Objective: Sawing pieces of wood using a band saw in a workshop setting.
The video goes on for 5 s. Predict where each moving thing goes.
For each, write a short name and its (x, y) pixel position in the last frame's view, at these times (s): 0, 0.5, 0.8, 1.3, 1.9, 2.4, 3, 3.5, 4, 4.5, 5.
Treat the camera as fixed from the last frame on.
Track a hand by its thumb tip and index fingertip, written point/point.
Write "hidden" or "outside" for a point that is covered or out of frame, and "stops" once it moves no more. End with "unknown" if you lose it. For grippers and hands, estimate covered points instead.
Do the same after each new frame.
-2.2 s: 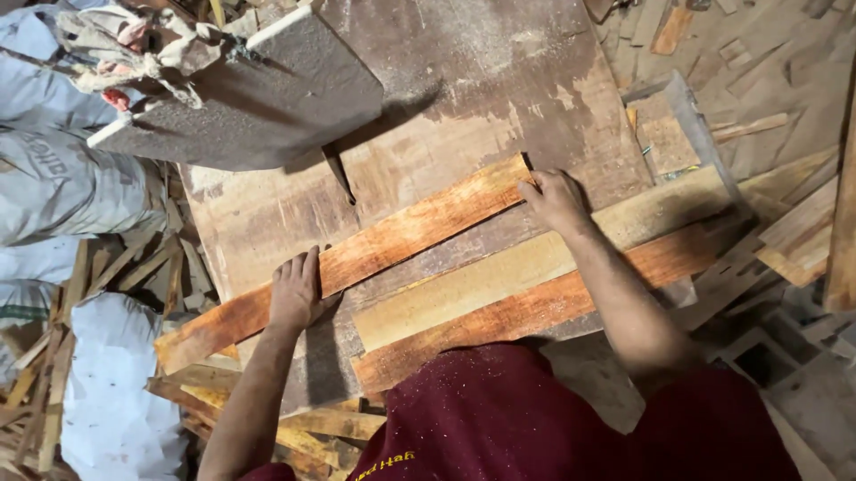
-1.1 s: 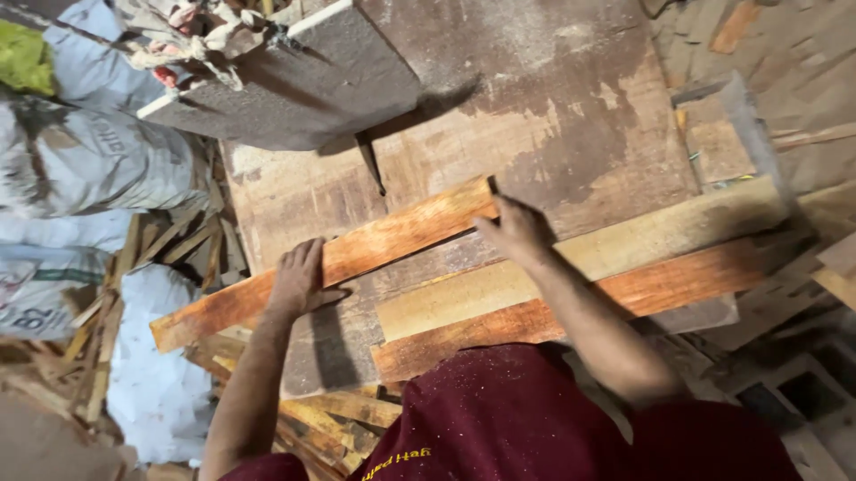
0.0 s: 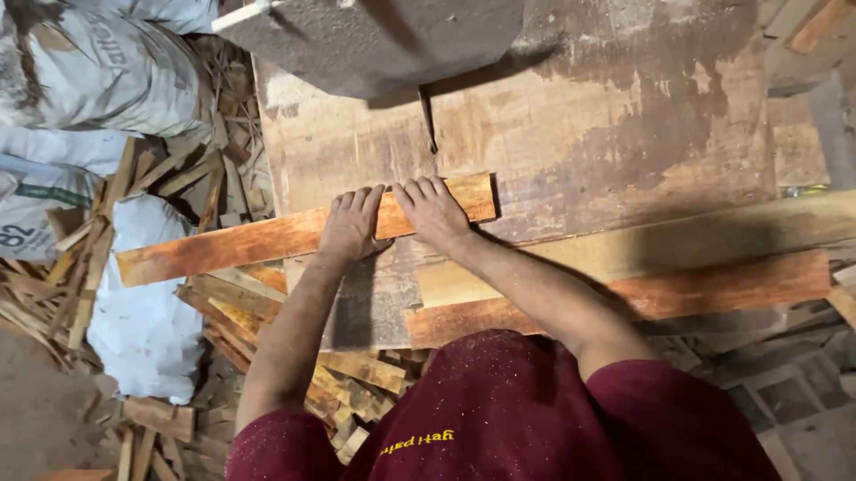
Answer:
stack of long orange planks: (308, 232) (282, 233) (272, 230) (261, 207) (262, 194) (240, 170) (271, 238) (307, 235) (340, 220) (417, 207) (425, 212)
left hand: (389, 240)/(377, 185) (238, 259)/(261, 255) (232, 235)/(253, 224) (221, 211)/(243, 202) (215, 201)/(237, 193) (191, 177)/(219, 168) (227, 248)/(252, 238) (338, 260)/(305, 209) (384, 240)/(371, 185) (417, 237)/(400, 177) (410, 246)/(392, 192)
right hand: (416, 233)/(396, 180) (390, 224)/(370, 180) (381, 231)/(360, 175) (377, 214)/(357, 155) (370, 196)/(347, 136) (358, 175)/(333, 109) (376, 240)/(357, 189) (395, 218)/(380, 196) (442, 222)/(426, 178) (602, 174)/(620, 167) (589, 196)/(613, 180)

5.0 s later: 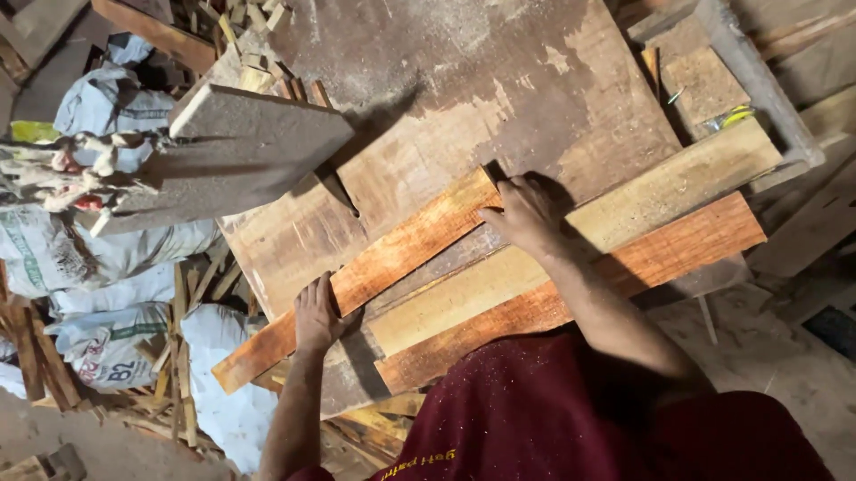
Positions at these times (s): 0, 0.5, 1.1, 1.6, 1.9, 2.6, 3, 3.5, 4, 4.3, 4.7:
stack of long orange planks: (361, 278) (361, 279) (210, 382) (210, 382) (210, 382) (236, 360) (236, 368) (332, 319) (317, 344) (293, 360) (303, 354)
smooth pale plank: (582, 234) (582, 234) (544, 251) (358, 270) (367, 267) (366, 270) (365, 270) (382, 260) (402, 224) (379, 248) (388, 243)
left hand: (361, 311)/(327, 273) (358, 311)/(323, 273) (447, 340)/(412, 283) (288, 354)/(257, 316) (304, 345)/(275, 306) (338, 320)/(308, 281) (340, 324)/(311, 283) (342, 317)/(319, 294) (362, 310)/(334, 278) (363, 304)/(335, 274) (369, 292)/(337, 269)
right hand: (483, 215)/(504, 190) (479, 214)/(501, 195) (685, 167)/(720, 151) (475, 201)/(478, 183) (469, 201)/(473, 180) (473, 222)/(474, 190) (471, 199)/(469, 182) (452, 194)/(467, 177) (487, 154)/(506, 125) (425, 225)/(429, 195) (363, 306)/(325, 266)

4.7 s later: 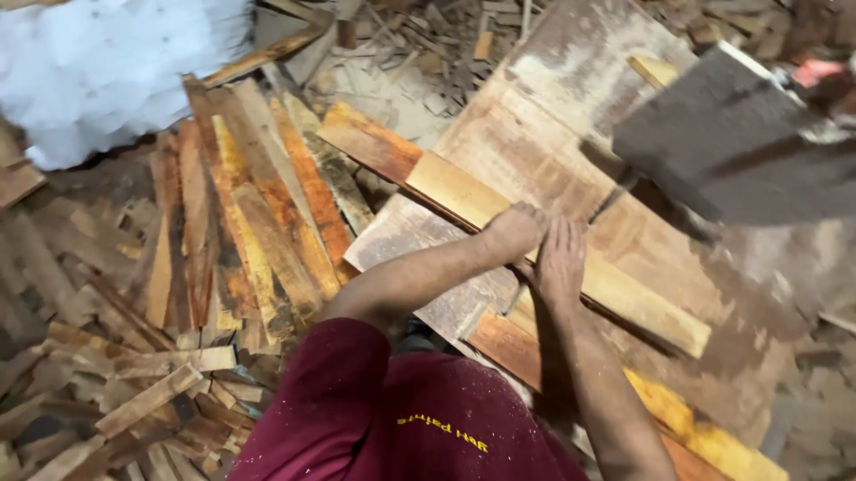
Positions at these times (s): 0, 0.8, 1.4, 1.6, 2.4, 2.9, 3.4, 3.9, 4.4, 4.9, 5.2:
stack of long orange planks: (495, 243) (528, 258) (667, 328) (711, 348) (726, 345) (735, 329) (728, 333) (738, 325) (744, 315) (749, 309) (750, 309)
smooth pale plank: (559, 254) (579, 268) (699, 346) (739, 368) (750, 359) (758, 347) (745, 348) (749, 338) (756, 326) (760, 319) (760, 319)
left hand: (520, 259)/(538, 219) (381, 170)/(403, 139) (507, 230)/(525, 198) (549, 256)/(570, 226) (553, 248)/(578, 215) (566, 238)/(589, 212) (567, 239)/(590, 210) (574, 236)/(599, 203) (576, 231)/(602, 197) stops
right hand: (511, 262)/(557, 216) (524, 264)/(559, 223) (631, 332)/(677, 299) (674, 361)/(721, 327) (622, 311)/(671, 272) (636, 303)/(680, 268) (633, 304)/(678, 268) (641, 299)/(688, 265) (647, 294)/(694, 258) (648, 289)/(699, 255) (648, 288)/(701, 252)

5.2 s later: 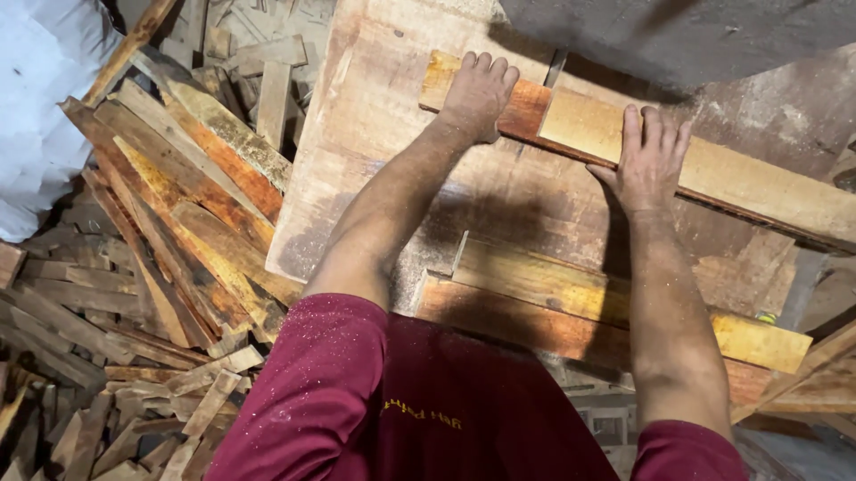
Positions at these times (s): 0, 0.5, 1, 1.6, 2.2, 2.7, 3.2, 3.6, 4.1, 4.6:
stack of long orange planks: (682, 194) (691, 182) (700, 168) (741, 166) (714, 136) (631, 250) (620, 246) (606, 275) (654, 275) (711, 298)
smooth pale plank: (712, 170) (716, 159) (729, 143) (756, 141) (754, 126) (651, 231) (640, 225) (618, 253) (665, 242) (786, 325)
short orange wood offcuts: hidden hidden hidden (501, 43) (358, 168) (342, 189) stops
left hand: (489, 129)/(504, 75) (498, 118)/(512, 57) (502, 101)/(519, 46) (502, 78)/(504, 52) (394, 188)/(373, 134) (407, 216)/(372, 187) (451, 237)/(442, 220) (485, 219)/(464, 221) (508, 223)/(482, 225) (606, 449)/(545, 321)
right hand: (587, 169)/(634, 109) (595, 161)/(646, 99) (603, 147)/(654, 87) (615, 108)/(679, 47) (736, 71)/(738, 89) (654, 206)/(660, 202) (651, 208)/(663, 220) (669, 222)/(666, 215) outside/(833, 269) outside

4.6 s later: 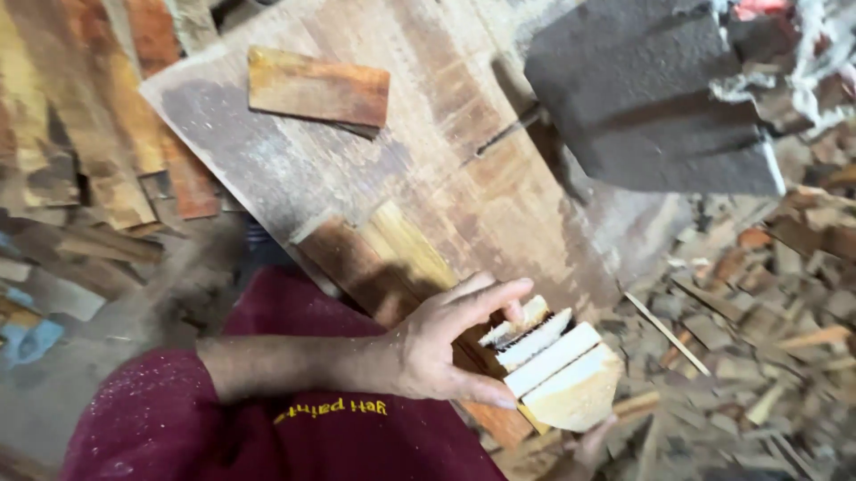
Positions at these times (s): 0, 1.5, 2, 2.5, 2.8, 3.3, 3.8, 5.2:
stack of long orange planks: (546, 358) (457, 407) (411, 367) (355, 273) (154, 250) (145, 260) (429, 372) hidden
smooth pale plank: (582, 394) (460, 350) (436, 337) (329, 281) (171, 276) (146, 289) (447, 351) (438, 333)
short orange wood offcuts: (318, 88) (318, 88) (318, 88) (318, 88) (318, 88) (318, 88) (318, 88) (448, 190)
left hand: (507, 398)/(523, 274) (360, 263)/(352, 222) (358, 266)/(348, 222) (129, 224)/(129, 193) outside outside (317, 224)/(325, 205) (419, 201)/(450, 149)
right hand: (612, 459)/(590, 429) (588, 386)/(570, 370) unknown

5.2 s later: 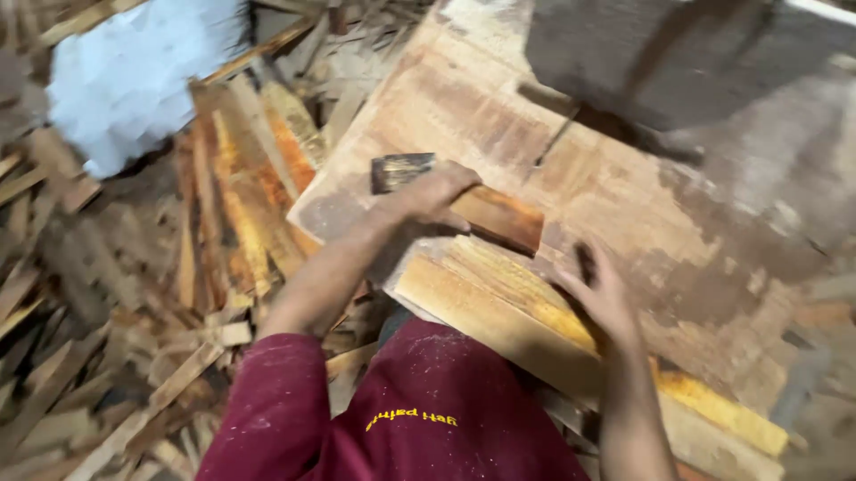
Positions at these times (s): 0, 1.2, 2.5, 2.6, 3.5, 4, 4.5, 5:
short orange wood offcuts: (488, 211) (546, 163) (281, 65) hidden hidden hidden hidden hidden
reddish-orange plank: (294, 154) (294, 154) (294, 154) (294, 154) (294, 154) (272, 238) (234, 290) (260, 312)
speckled pale pointed plank: (294, 118) (294, 118) (294, 118) (294, 118) (294, 118) (294, 118) (294, 118) (320, 174)
left hand: (460, 228)/(472, 176) (512, 171)/(523, 120) (317, 203)/(298, 191) (291, 241)/(279, 218) (300, 371)/(309, 369) (320, 321)/(323, 325) (270, 375)/(284, 372) (333, 451)/(344, 442)
right hand: (559, 274)/(585, 238) (559, 201)/(594, 165) (339, 113)/(332, 91) (306, 145)/(310, 102) unknown

